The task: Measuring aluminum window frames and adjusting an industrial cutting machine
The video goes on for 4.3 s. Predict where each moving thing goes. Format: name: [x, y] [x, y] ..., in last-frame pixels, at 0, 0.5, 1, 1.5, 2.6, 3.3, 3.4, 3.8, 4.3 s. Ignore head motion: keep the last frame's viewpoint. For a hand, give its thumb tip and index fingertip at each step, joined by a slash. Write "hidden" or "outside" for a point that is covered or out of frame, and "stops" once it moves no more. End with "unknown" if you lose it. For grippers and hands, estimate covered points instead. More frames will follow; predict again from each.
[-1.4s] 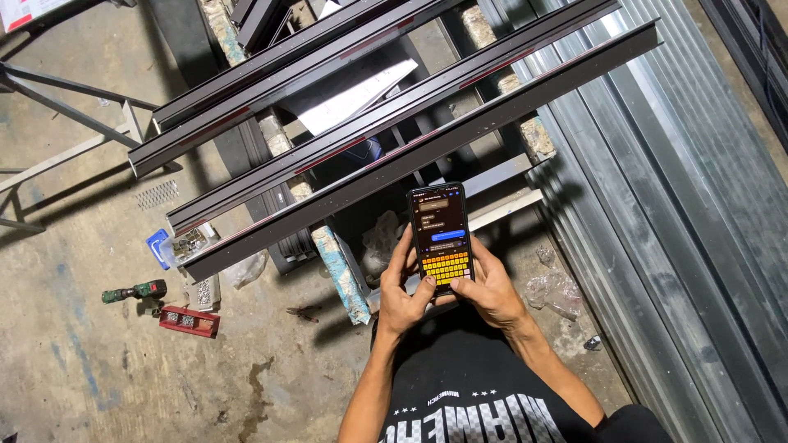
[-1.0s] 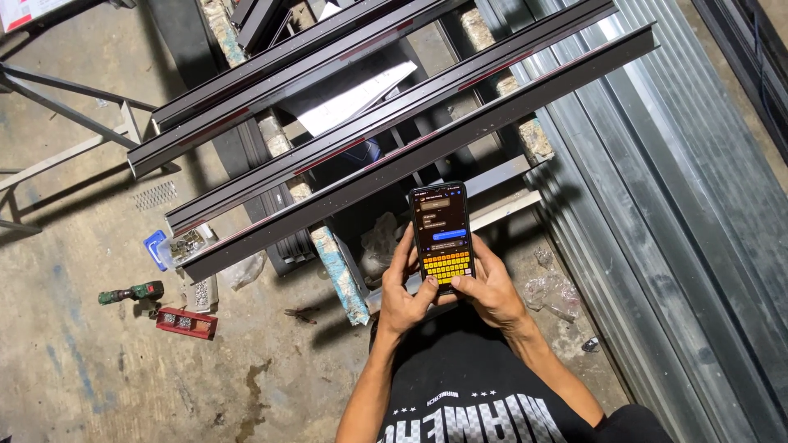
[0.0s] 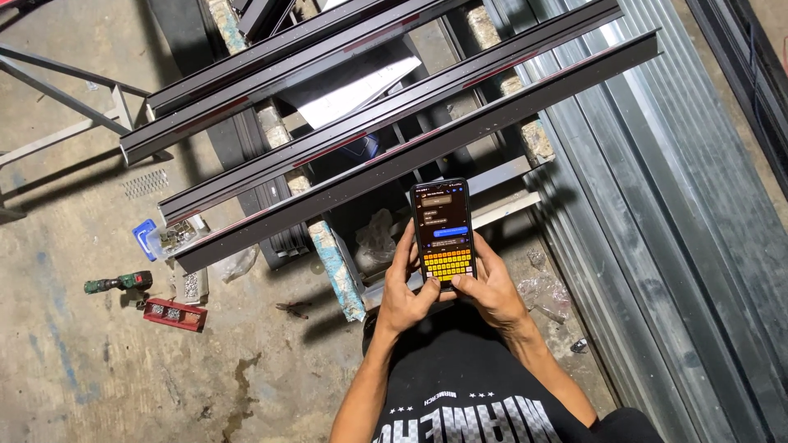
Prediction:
right hand: [450, 275]/[453, 226] [449, 276]/[453, 228] [451, 278]/[455, 230] [455, 274]/[456, 228] [451, 278]/[453, 231] [451, 278]/[453, 229] [453, 276]/[454, 229] [461, 261]/[457, 232] [454, 276]/[454, 231]

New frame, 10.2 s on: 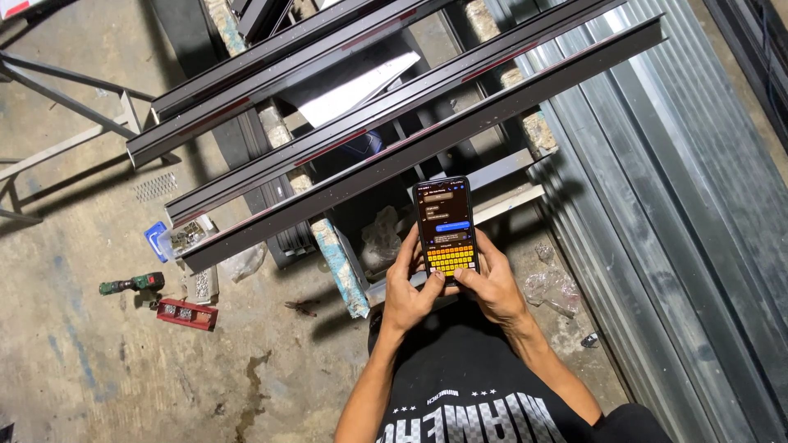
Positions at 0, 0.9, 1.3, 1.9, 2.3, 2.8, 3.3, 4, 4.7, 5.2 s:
black smartphone: [447, 229] [371, 292] [362, 312] [342, 326] [341, 329] [335, 331] [334, 331] [429, 247] [484, 188] [486, 184]
left hand: [441, 273]/[418, 220] [359, 338]/[342, 284] [347, 353]/[335, 298] [327, 374]/[308, 317] [329, 377]/[307, 321] [326, 380]/[302, 325] [328, 378]/[304, 324] [422, 294]/[398, 239] [485, 233]/[452, 183] [491, 232]/[456, 183]
right hand: [452, 269]/[454, 225] [378, 324]/[386, 284] [369, 337]/[375, 303] [352, 362]/[364, 312] [348, 368]/[357, 319] [344, 371]/[352, 323] [340, 370]/[347, 320] [436, 286]/[440, 239] [499, 226]/[491, 185] [502, 223]/[492, 178]

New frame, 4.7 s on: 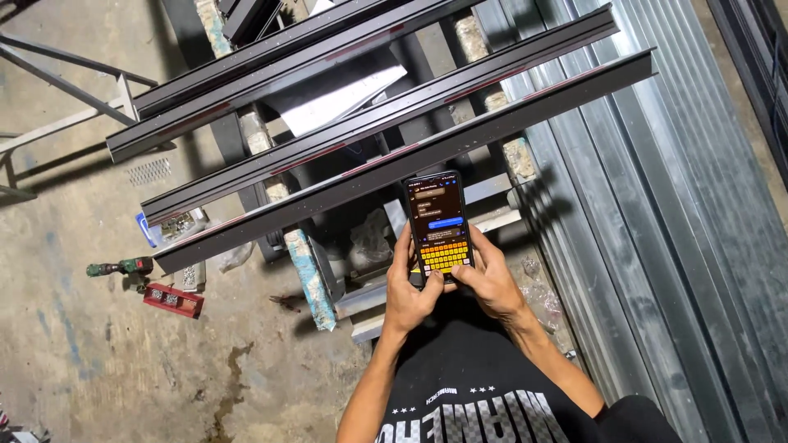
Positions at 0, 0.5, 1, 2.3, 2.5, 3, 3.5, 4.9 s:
left hand: [436, 271]/[408, 218] [442, 270]/[412, 218] [437, 270]/[411, 222] [431, 272]/[403, 222] [432, 271]/[401, 221] [427, 264]/[405, 220] [417, 258]/[398, 226] [428, 267]/[395, 220]

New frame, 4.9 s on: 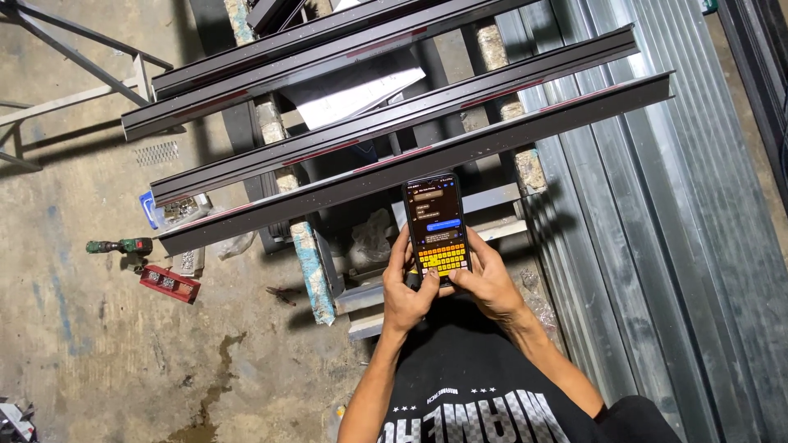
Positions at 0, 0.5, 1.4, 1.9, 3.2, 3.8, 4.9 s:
black smartphone: [437, 228] [438, 230] [434, 230] [430, 233] [432, 227] [439, 233] [447, 240]
left hand: [434, 269]/[404, 220] [436, 271]/[408, 222] [426, 267]/[406, 225] [417, 259]/[403, 227] [427, 264]/[403, 224] [430, 270]/[409, 225] [443, 266]/[433, 250]
right hand: [446, 271]/[444, 224] [447, 259]/[446, 226] [442, 271]/[442, 223] [441, 273]/[440, 225] [446, 264]/[442, 223] [459, 246]/[443, 231] [444, 277]/[466, 226]

